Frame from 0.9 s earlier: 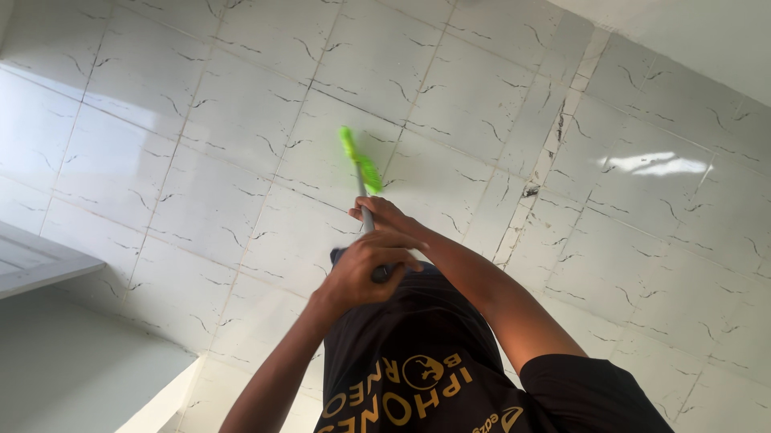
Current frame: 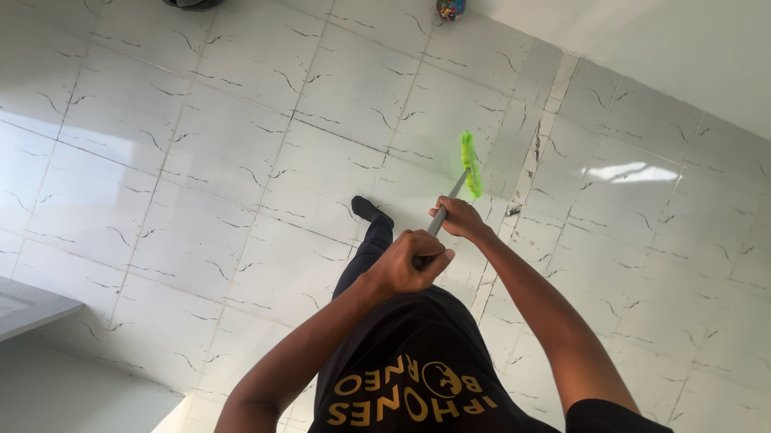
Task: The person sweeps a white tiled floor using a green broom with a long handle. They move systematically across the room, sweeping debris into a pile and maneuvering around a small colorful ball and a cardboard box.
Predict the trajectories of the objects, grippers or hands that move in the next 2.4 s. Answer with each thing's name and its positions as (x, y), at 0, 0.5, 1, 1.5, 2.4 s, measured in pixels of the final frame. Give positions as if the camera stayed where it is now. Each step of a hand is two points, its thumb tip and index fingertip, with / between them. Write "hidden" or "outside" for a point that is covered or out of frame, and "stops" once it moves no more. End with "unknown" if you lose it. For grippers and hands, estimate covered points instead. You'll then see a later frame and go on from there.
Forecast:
green broom with gray handle: (458, 186) (343, 129) (409, 87) (391, 95) (410, 72)
left hand: (448, 255)/(425, 270) (472, 184)/(457, 199) (459, 121)/(439, 145) (440, 114)/(423, 130) (422, 90)/(402, 100)
right hand: (430, 211)/(441, 214) (358, 168)/(367, 170) (403, 134)/(412, 138) (384, 133)/(392, 142) (399, 121)/(410, 127)

